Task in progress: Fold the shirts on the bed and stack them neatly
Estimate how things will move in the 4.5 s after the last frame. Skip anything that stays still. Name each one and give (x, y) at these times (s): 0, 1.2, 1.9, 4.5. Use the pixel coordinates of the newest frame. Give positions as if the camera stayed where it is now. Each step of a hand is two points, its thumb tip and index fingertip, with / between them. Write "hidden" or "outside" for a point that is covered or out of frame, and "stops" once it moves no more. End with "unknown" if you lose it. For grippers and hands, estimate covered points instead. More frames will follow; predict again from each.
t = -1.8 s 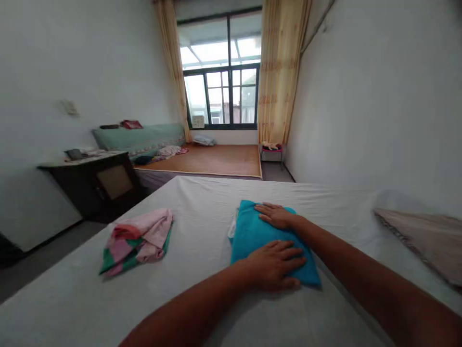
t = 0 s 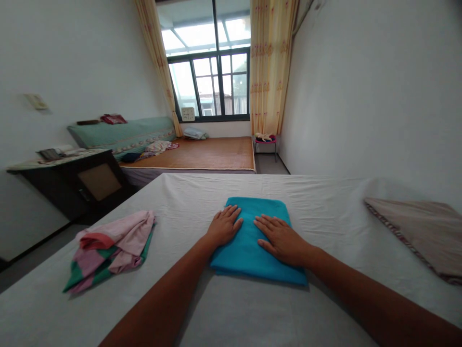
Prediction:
turquoise folded shirt: (257, 237) (257, 237) (258, 237) outside
right hand: (258, 243)/(252, 224) (274, 217)/(273, 208) (278, 223)/(275, 218) (404, 210)/(400, 202)

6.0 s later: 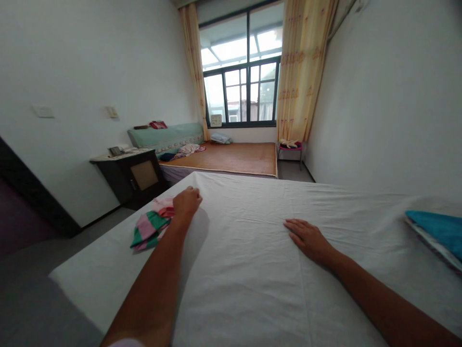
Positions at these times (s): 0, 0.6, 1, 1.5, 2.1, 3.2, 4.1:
pink T-shirt with coral collar: (168, 205) (287, 220) (281, 239) (294, 245) (286, 228) (290, 251) (285, 252)
left hand: (199, 195)/(198, 197) (263, 221)/(267, 219) (265, 237)/(269, 235) (267, 222)/(273, 212) (224, 198)/(223, 191) (267, 240)/(271, 234) (244, 217)/(248, 204)
right hand: (291, 235)/(283, 225) (308, 217)/(305, 213) (320, 257)/(316, 256) (311, 224)/(304, 215) (328, 204)/(326, 194) (329, 223)/(333, 219) (318, 213)/(317, 205)

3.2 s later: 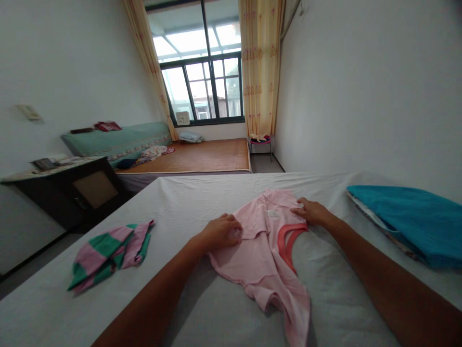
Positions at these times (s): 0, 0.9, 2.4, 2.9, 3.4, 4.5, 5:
pink T-shirt with coral collar: (261, 246) (257, 247) (249, 235) (246, 235) (248, 234) (246, 235) (245, 231)
left hand: (239, 240)/(243, 233) (216, 220)/(219, 206) (226, 219)/(229, 211) (216, 213)/(218, 205) (211, 212)/(213, 205) (209, 196)/(211, 192) (210, 189)/(209, 190)
right hand: (294, 210)/(297, 205) (284, 202)/(284, 194) (273, 219)/(268, 210) (276, 217)/(272, 207) (283, 218)/(285, 211) (282, 218)/(277, 208) (280, 214)/(276, 205)

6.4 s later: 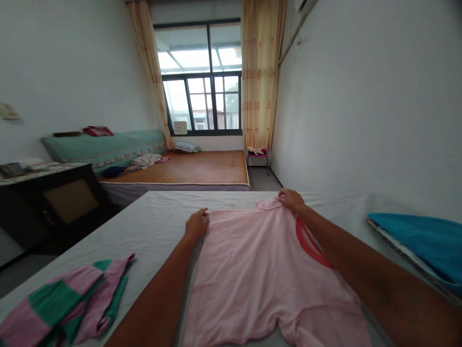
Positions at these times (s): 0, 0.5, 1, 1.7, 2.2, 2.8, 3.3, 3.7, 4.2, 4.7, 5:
pink T-shirt with coral collar: (253, 272) (251, 267) (267, 283) (267, 281) (267, 283) (271, 278) (277, 285) (275, 283) (269, 249) stops
left hand: (207, 217)/(207, 209) (216, 215)/(218, 207) (213, 247)/(216, 242) (204, 248)/(213, 248) (209, 237)/(210, 230) (240, 253)/(241, 239) (237, 308)/(238, 298) (236, 330)/(240, 322) (222, 255)/(218, 242) (211, 252)/(209, 255) (215, 255)/(210, 255)
right hand: (277, 202)/(278, 201) (283, 203)/(276, 196) (314, 244)/(303, 239) unknown

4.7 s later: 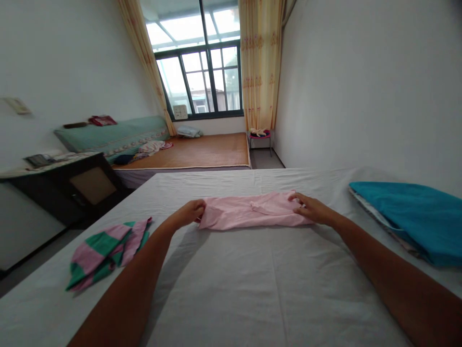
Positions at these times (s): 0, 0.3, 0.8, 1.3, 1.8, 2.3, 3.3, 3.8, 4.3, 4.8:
pink T-shirt with coral collar: (253, 211) (251, 212) (251, 211) (250, 212) (253, 211) (239, 211) (251, 211) (247, 212) (246, 210) (251, 209)
left hand: (207, 213)/(206, 215) (210, 214)/(206, 215) (204, 208)/(207, 201) (202, 204)/(201, 199) (213, 208)/(213, 197) (192, 201)/(194, 188) (230, 205)/(233, 199) (219, 210)/(218, 201) (221, 209)/(220, 197) (227, 196)/(237, 187)
right hand: (295, 211)/(289, 204) (292, 211)/(287, 208) (299, 215)/(289, 209) (294, 209)/(287, 205) (276, 222)/(269, 211) (277, 218)/(269, 209) (273, 227)/(265, 219) (271, 230)/(261, 219) (273, 218)/(265, 214) (280, 212)/(272, 209)

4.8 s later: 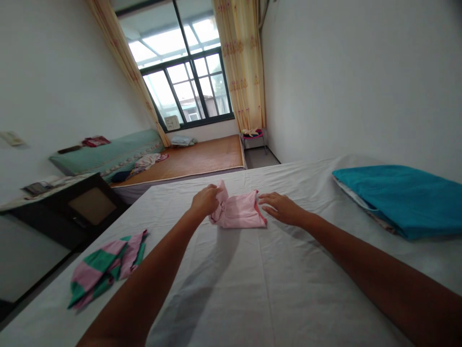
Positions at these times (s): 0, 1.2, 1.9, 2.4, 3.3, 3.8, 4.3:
pink T-shirt with coral collar: (238, 209) (243, 209) (225, 214) (230, 212) (226, 212) (339, 169) hidden
left hand: (214, 200)/(223, 191) (240, 218)/(244, 207) (243, 239)/(250, 227) (242, 239)/(251, 226) (234, 234)/(246, 228) (232, 230)/(245, 230) (235, 228)/(245, 223)
right hand: (264, 209)/(258, 207) (264, 205)/(260, 204) (232, 212)/(226, 207) (249, 195)/(249, 188) (245, 207)/(244, 199) (345, 169)/(337, 161) unknown

